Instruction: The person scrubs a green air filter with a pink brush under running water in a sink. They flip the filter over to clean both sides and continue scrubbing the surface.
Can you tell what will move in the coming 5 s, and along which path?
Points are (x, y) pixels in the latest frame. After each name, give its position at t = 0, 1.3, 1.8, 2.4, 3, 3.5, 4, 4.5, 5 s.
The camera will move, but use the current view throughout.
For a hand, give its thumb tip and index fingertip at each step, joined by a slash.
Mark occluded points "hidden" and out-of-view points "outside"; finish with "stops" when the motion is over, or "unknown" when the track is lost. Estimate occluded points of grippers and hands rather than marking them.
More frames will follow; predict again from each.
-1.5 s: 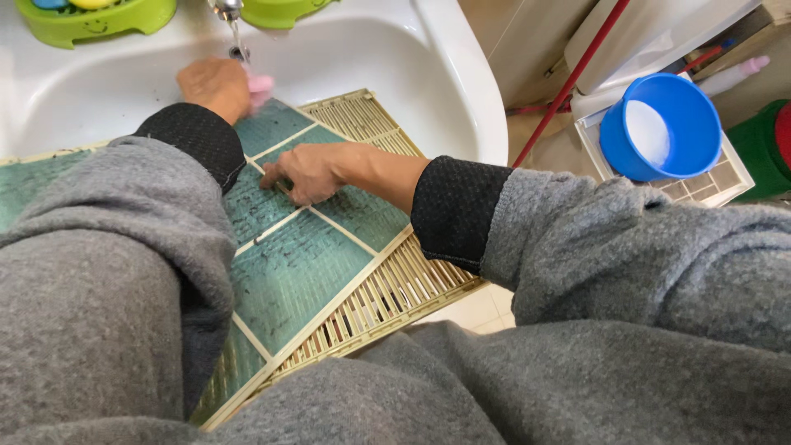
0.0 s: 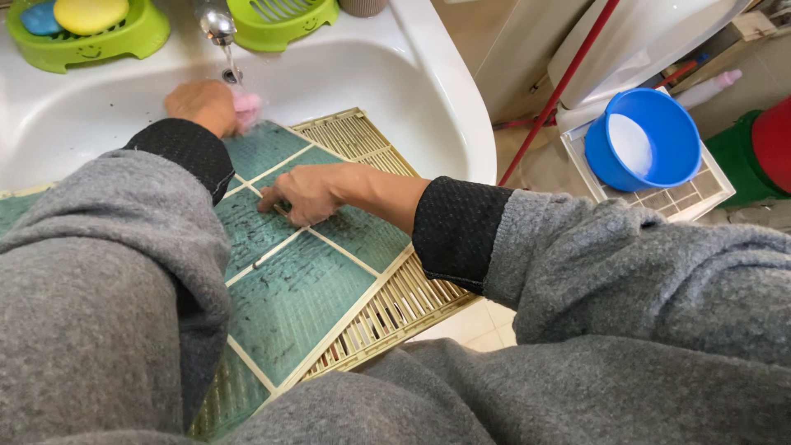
pink scrub brush: (245, 109) (271, 144) (229, 118) (282, 135) (245, 116) (234, 111) (259, 117) (251, 137) (242, 110)
green mesh air filter: (245, 231) (237, 241) (223, 245) (234, 245) (236, 240) (233, 241) (232, 241) (229, 241) (239, 234)
left hand: (252, 134)/(242, 115) (273, 157)/(263, 134) (243, 142)/(217, 123) (274, 147)/(264, 127) (251, 133)/(234, 126) (248, 118)/(231, 118) (261, 139)/(242, 121) (248, 141)/(225, 130) (246, 126)/(233, 114)
right hand: (297, 215)/(258, 208) (303, 220)/(262, 209) (292, 236)/(289, 173) (286, 237)/(293, 175) (283, 238)/(291, 176) stops

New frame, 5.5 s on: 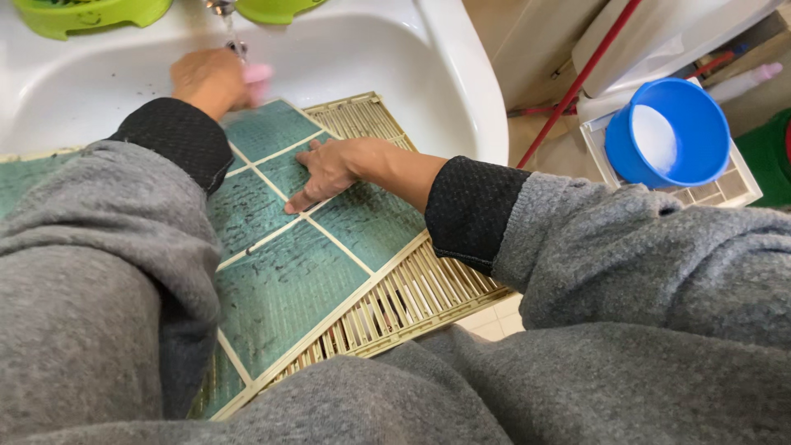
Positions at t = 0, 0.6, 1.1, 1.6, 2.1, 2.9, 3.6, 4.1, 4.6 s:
pink scrub brush: (255, 82) (248, 92) (236, 79) (215, 100) (245, 90) (246, 92) (255, 95) (260, 88) (276, 81)
green mesh air filter: (242, 213) (245, 211) (244, 208) (259, 189) (256, 195) (246, 202) (254, 200) (256, 198) (262, 195)
left hand: (265, 98)/(245, 97) (258, 113)/(238, 97) (247, 99)/(227, 83) (241, 108)/(211, 102) (257, 114)/(234, 94) (253, 115)/(240, 101) (259, 117)/(246, 99) (268, 112)/(249, 91) (281, 100)/(259, 80)
right hand: (289, 214)/(302, 152) (288, 212)/(301, 150) (288, 211)/(304, 152) (315, 202)/(341, 162) (314, 204)/(337, 148) (307, 206)/(314, 144) stops

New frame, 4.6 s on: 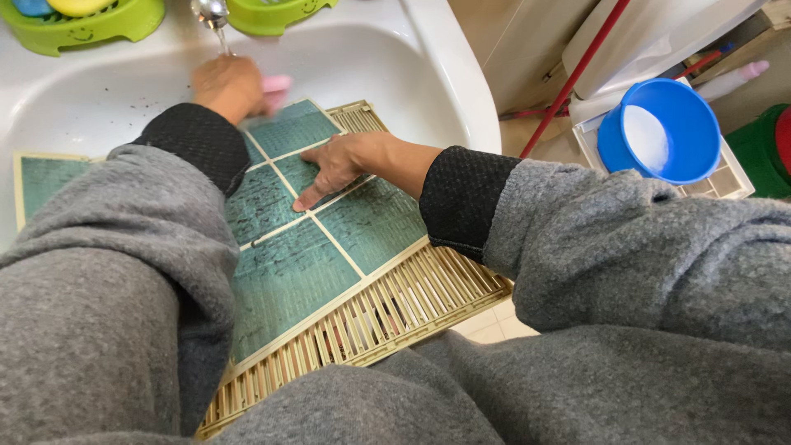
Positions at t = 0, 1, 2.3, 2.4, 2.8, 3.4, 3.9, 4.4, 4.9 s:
pink scrub brush: (271, 93) (196, 97) (197, 112) (218, 108) (234, 117) (243, 113) (259, 86) (276, 100) (262, 93)
left hand: (276, 111)/(254, 91) (203, 99)/(188, 94) (211, 127)/(193, 121) (213, 130)/(194, 122) (236, 138)/(214, 122) (256, 127)/(236, 112) (273, 67)/(257, 81) (303, 131)/(283, 114) (270, 115)/(248, 95)
right hand: (298, 214)/(306, 155) (312, 215)/(333, 165) (327, 211)/(309, 162) (327, 211)/(309, 162) (327, 212)/(308, 165) (322, 210)/(304, 162) (296, 220)/(317, 183) (295, 216)/(321, 190) (290, 220)/(311, 180)

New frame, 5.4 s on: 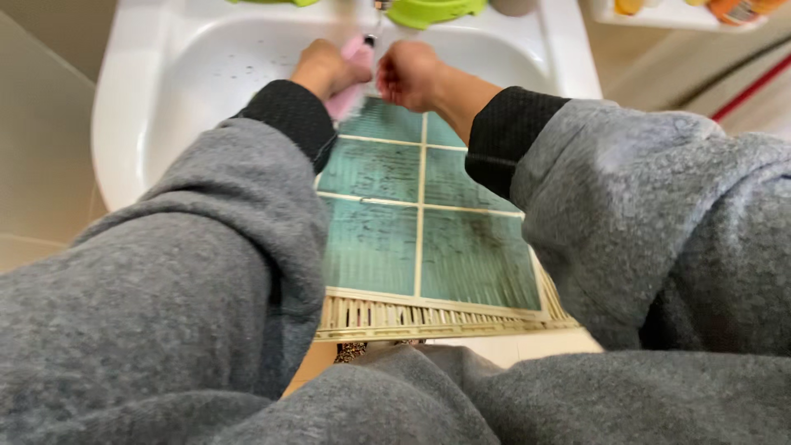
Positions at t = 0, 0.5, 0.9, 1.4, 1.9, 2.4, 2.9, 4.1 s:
pink scrub brush: (351, 77) (341, 87) (341, 94) (411, 129) (363, 110) (372, 67) (405, 84) (407, 84)
left hand: (363, 80)/(344, 76) (359, 74)/(333, 86) (359, 81)/(333, 88) (417, 140)/(396, 121) (371, 127)/(355, 112) (396, 68)/(373, 58) (408, 116)/(400, 86) (413, 108)/(401, 86)
right hand: (385, 58)/(384, 66) (385, 25)/(393, 28) (374, 79)/(368, 99) (442, 194)/(460, 167) (439, 190)/(453, 155) (434, 188)/(456, 151) stops

